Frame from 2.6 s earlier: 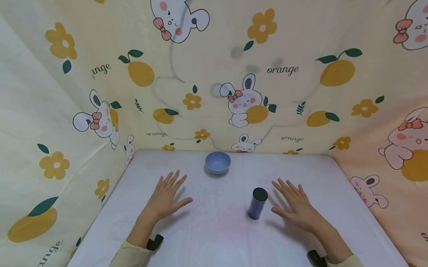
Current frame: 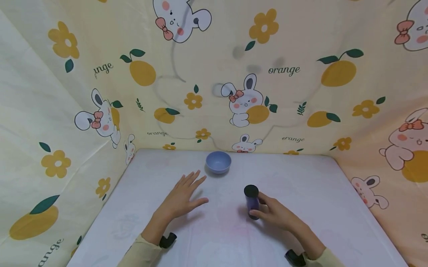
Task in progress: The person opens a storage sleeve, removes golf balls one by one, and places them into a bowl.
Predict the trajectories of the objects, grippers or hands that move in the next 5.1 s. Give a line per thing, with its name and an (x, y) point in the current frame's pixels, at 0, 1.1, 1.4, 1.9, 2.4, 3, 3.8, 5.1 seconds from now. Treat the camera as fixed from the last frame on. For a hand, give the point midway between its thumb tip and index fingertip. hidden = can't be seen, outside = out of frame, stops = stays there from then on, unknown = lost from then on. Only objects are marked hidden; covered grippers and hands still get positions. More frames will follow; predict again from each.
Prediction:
clear plastic storage tube: (253, 204) (245, 198) (244, 198) (243, 200) stops
black round cap: (251, 191) (232, 189) (229, 191) (227, 194) stops
blue golf ball: (252, 198) (239, 193) (236, 195) (235, 197) stops
blue golf ball: (253, 205) (246, 198) (245, 199) (245, 201) (243, 203) (242, 203) (243, 200) (246, 202)
blue golf ball: (254, 211) (253, 202) (253, 203) (253, 204) (252, 205) (251, 205) (253, 203) (257, 205)
left hand: (211, 188) (231, 191) (234, 192) (234, 196) stops
right hand: (253, 202) (246, 201) (245, 201) (245, 201) (244, 203) (245, 204) (245, 202) (249, 204)

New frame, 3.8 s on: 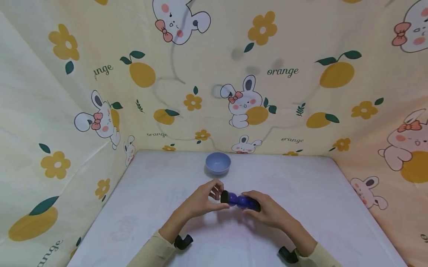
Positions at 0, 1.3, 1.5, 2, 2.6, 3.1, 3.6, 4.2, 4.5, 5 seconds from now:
black round cap: (225, 197) (226, 198) (225, 197) (221, 194) (217, 194) (214, 196) (212, 198) (208, 201) stops
blue golf ball: (242, 201) (245, 203) (246, 203) (246, 202) (247, 201) (247, 202) (248, 202) stops
left hand: (230, 199) (232, 199) (231, 198) (226, 195) (222, 195) (218, 196) (216, 197) (212, 202) stops
right hand: (245, 203) (249, 205) (249, 204) (250, 204) (251, 203) (252, 203) stops

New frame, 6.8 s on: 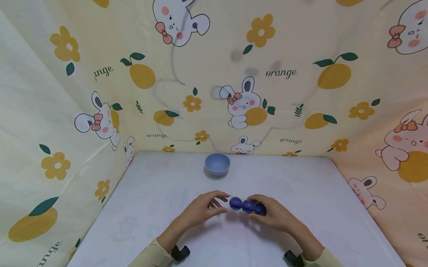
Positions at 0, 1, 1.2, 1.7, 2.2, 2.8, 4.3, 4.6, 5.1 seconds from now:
blue golf ball: (235, 203) (233, 203) (233, 203) (233, 201) (232, 199) (230, 198) (215, 180) (212, 174) (211, 168)
blue golf ball: (259, 209) (258, 207) (258, 206) (257, 203) (257, 201) (256, 200) (254, 203) stops
left hand: (233, 203) (232, 201) (232, 201) (232, 198) (231, 197) (231, 196) (220, 180) (217, 174) (216, 167)

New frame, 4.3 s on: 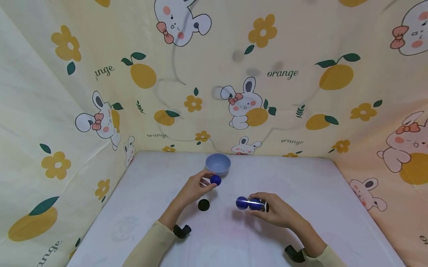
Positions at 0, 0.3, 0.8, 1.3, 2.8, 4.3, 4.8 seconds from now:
blue golf ball: (215, 180) (213, 174) (212, 168) (212, 166) (221, 166) stops
left hand: (221, 180) (218, 174) (217, 168) (216, 165) (220, 186) (232, 201) (232, 202)

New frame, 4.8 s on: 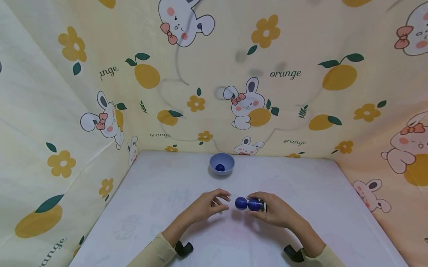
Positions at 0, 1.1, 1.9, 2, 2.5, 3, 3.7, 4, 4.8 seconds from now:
blue golf ball: (241, 203) (242, 202) (230, 202) (230, 201) (227, 200) (222, 193) (218, 180) (218, 174) (217, 167)
blue golf ball: (254, 205) (254, 203) (242, 203) stops
left hand: (234, 202) (234, 200) (232, 201) (232, 200) (230, 199) (225, 192) (221, 179) (221, 174) (220, 166)

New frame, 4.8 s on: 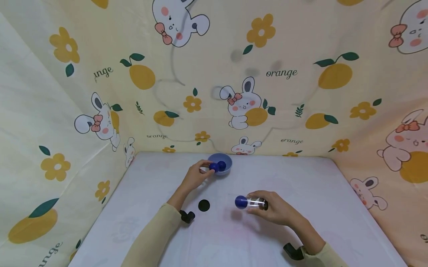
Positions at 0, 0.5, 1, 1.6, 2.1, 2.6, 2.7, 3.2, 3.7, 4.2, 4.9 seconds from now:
blue golf ball: (241, 202) (241, 202) (241, 202) (241, 204) (241, 203) (240, 202) (240, 202) (240, 201) (240, 202) (240, 202) (230, 202)
left hand: (218, 166) (218, 165) (217, 169) (218, 180) (220, 186) (225, 191) (225, 192) (230, 197) (232, 200) stops

